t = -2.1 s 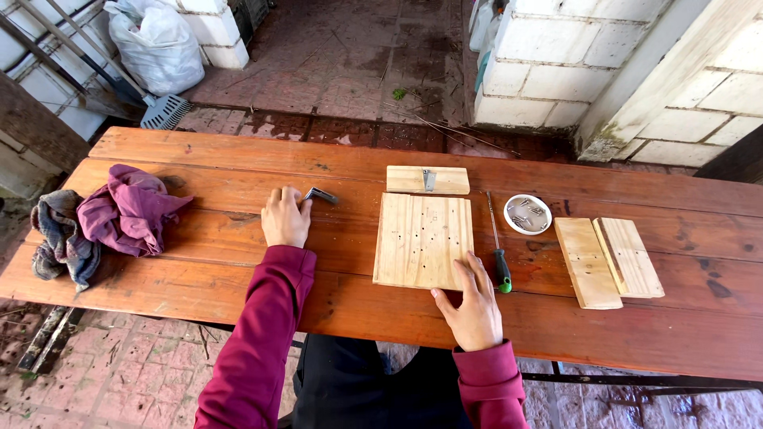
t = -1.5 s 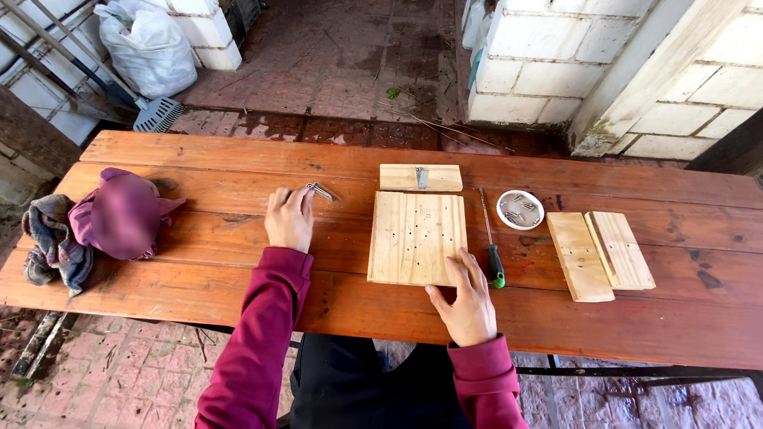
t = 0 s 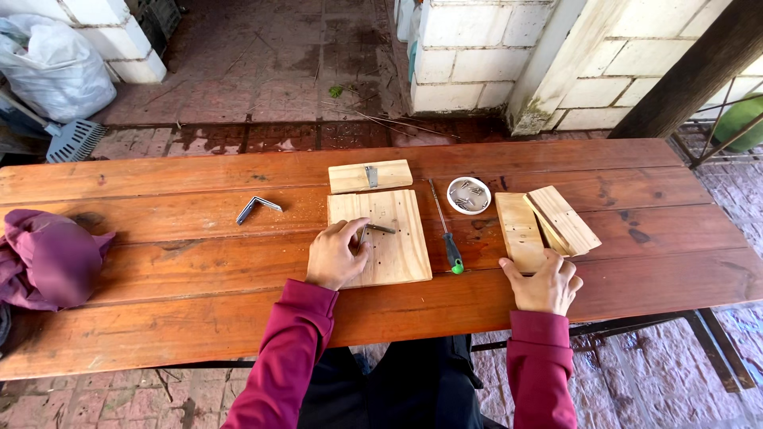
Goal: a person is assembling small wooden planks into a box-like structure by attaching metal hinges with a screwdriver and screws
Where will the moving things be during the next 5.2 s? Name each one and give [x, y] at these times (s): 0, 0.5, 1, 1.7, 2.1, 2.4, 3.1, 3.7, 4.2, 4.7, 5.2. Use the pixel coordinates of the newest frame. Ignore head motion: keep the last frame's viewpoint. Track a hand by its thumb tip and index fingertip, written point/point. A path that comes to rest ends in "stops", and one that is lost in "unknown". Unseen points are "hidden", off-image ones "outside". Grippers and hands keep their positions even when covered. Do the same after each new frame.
metal L-shaped bracket: [377, 229] [364, 226] [343, 236] [369, 242] [370, 244] [369, 237] [359, 242] [355, 240] stops
narrow wooden plank: [521, 232] [503, 221] [379, 245] [369, 247] stops
left hand: [366, 245]/[368, 223] [344, 230]/[351, 222] [314, 222]/[317, 213] [364, 231]/[352, 214] [360, 236]/[359, 234] [360, 239]/[356, 235] [354, 242]/[351, 238] stops
right hand: [506, 264]/[546, 254] [487, 262]/[525, 249] [367, 282]/[399, 266] [460, 236]/[470, 231] [455, 200]/[458, 199] [461, 198]/[464, 199] [371, 237]/[365, 229] [369, 235]/[358, 226] [368, 237]/[361, 234] [362, 243]/[360, 238] [361, 244]/[362, 238]

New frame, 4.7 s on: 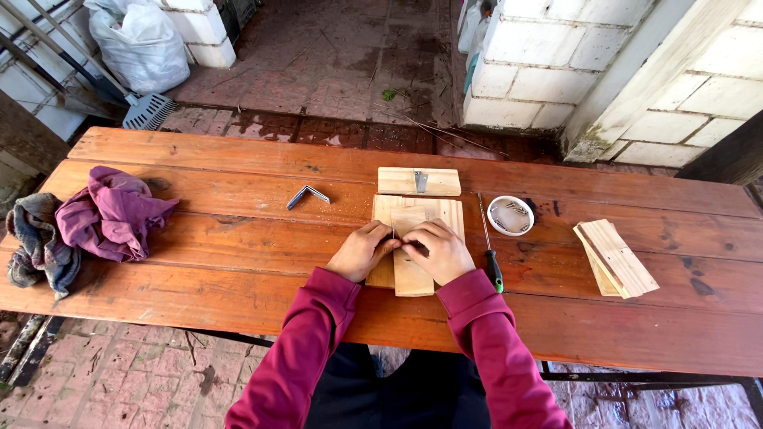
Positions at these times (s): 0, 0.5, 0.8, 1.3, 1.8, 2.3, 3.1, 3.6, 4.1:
screwdriver with green and black handle: [490, 253] [490, 253] [490, 253] [490, 253] [490, 253] [490, 253] [490, 253] [490, 253] [525, 240]
right hand: [406, 246]/[405, 241] [404, 247]/[406, 241] [405, 247]/[405, 241] [405, 248]/[407, 241] [404, 246]/[406, 240] [405, 245]/[404, 241] [407, 245]/[407, 240] [442, 248]/[444, 242] [521, 237]/[549, 229]

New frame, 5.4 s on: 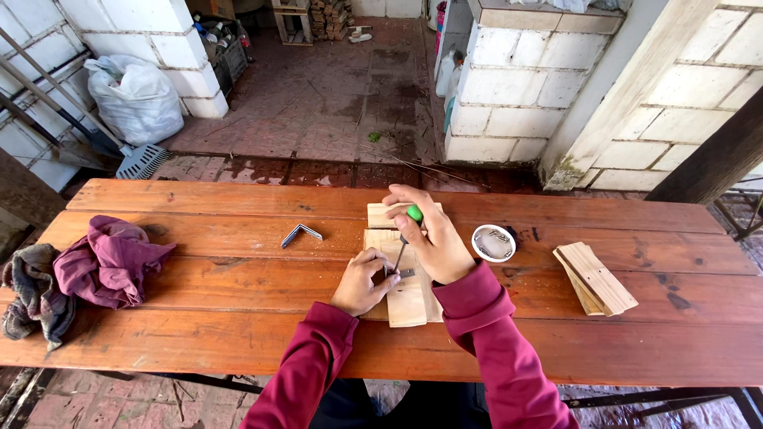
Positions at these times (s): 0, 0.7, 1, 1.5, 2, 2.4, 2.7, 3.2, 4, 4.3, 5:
screwdriver with green and black handle: [405, 238] [401, 232] [399, 237] [404, 235] [406, 233] [403, 236] [398, 232] [397, 232] [395, 232] [388, 229] [407, 229]
left hand: [396, 277]/[395, 272] [396, 279]/[394, 272] [395, 279]/[393, 272] [395, 277]/[397, 272] [391, 269]/[397, 255] [386, 262]/[395, 241] [385, 262]/[394, 238] [386, 262]/[397, 242] stops
right hand: [397, 215]/[391, 191] [394, 209]/[390, 193] [392, 219]/[390, 194] [392, 218]/[402, 197] [398, 210]/[403, 185] [394, 215]/[401, 202] [404, 209]/[399, 183] [387, 212]/[385, 192] [419, 198]/[393, 197] [381, 204]/[386, 187] [395, 197]/[400, 200]

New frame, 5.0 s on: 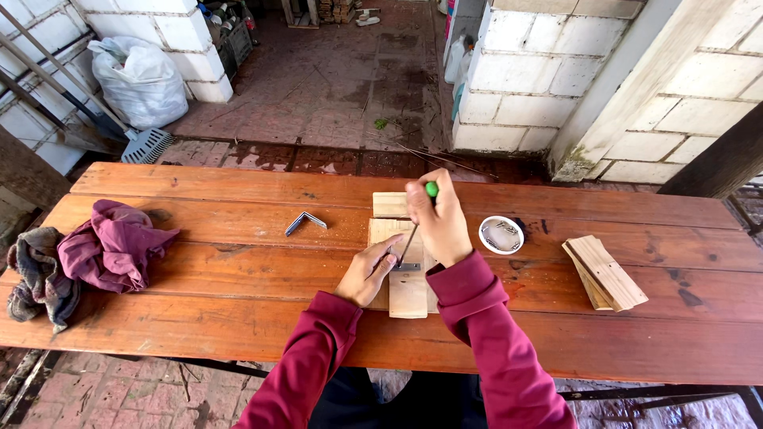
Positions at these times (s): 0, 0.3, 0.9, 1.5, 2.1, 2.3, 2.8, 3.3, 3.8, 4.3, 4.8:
screwdriver with green and black handle: [417, 223] [411, 222] [398, 233] [408, 227] [415, 226] [412, 223] [409, 227] [492, 247] [493, 294] [451, 234] [451, 234]
left hand: [391, 254]/[404, 234] [390, 253]/[403, 234] [391, 259]/[401, 235] [389, 266]/[403, 235] [391, 271]/[405, 239] [390, 269]/[404, 239] [389, 269]/[403, 237] [390, 271]/[404, 241] stops
right hand: [403, 187]/[408, 190] [416, 187]/[404, 178] [394, 205]/[379, 204] [420, 186]/[393, 186] [418, 182]/[412, 192] [421, 193]/[407, 184] [395, 200]/[402, 200] [517, 239]/[515, 225] [495, 315]/[504, 313] [497, 236]/[495, 230] [490, 236]/[486, 233]

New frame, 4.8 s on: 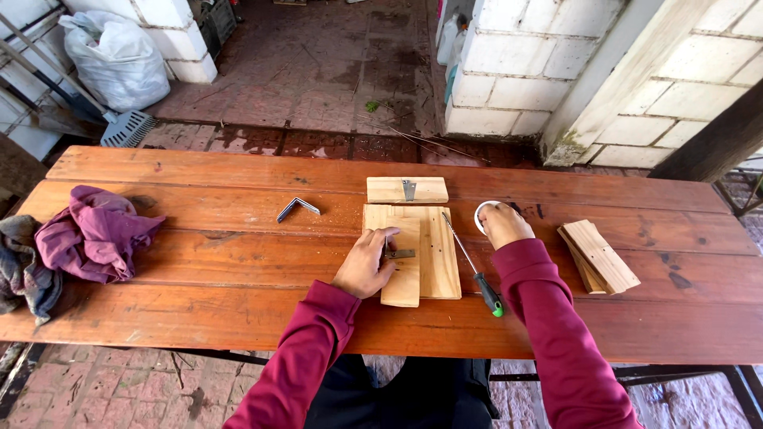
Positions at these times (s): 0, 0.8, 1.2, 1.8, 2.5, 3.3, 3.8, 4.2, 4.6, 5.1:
screwdriver with green and black handle: [479, 275] [479, 275] [479, 275] [479, 275] [496, 253] [463, 237] [459, 238] [463, 235] [440, 223] [428, 214]
left hand: [388, 263]/[398, 233] [384, 260]/[398, 231] [387, 260]/[400, 231] [387, 259]/[399, 231] [383, 258]/[391, 244] [408, 261]/[407, 227] [410, 260]/[408, 226] [410, 261]/[410, 227] [411, 260]/[413, 241] [418, 256]/[411, 253]
right hand: [485, 222]/[481, 219] [421, 244]/[416, 239] [414, 253]/[412, 251] [418, 241]/[428, 244] [494, 269]/[496, 255] [472, 231]/[494, 210] [468, 230]/[492, 206] [474, 226]/[496, 202] [443, 209]/[451, 167] [433, 191]/[417, 172]

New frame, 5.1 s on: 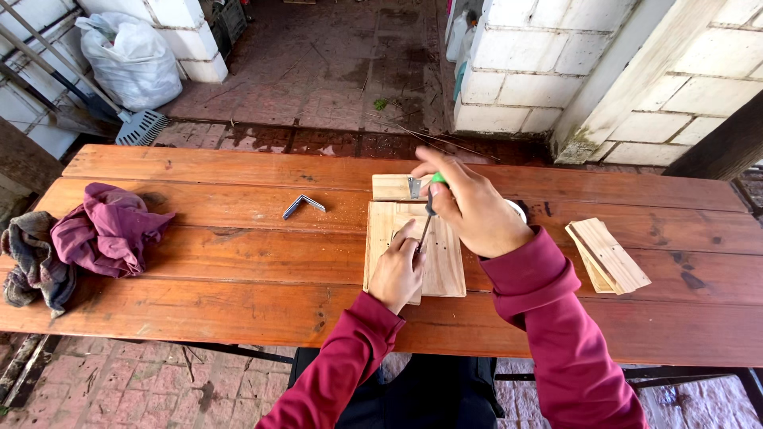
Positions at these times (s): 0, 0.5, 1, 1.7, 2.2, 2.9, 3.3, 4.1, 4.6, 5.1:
screwdriver with green and black handle: [430, 211] [434, 208] [436, 213] [434, 202] [418, 219] [426, 230] [423, 216] [429, 214] [421, 221] [421, 218]
left hand: [422, 254]/[416, 250] [421, 256]/[422, 221] [421, 257]/[419, 217] [423, 251]/[420, 240] [423, 249]/[418, 246] [410, 267]/[414, 241] [388, 257]/[391, 233] [392, 260]/[391, 249] [425, 236]/[421, 220] [419, 228]/[424, 225]
right hand: [435, 187]/[419, 168] [416, 182]/[414, 166] [429, 188]/[429, 190] [428, 192]/[440, 145] [420, 234]/[412, 233] [411, 236]/[423, 233] [405, 231]/[425, 230] [414, 238]/[420, 233] [414, 241]/[417, 237] [413, 247]/[415, 244]

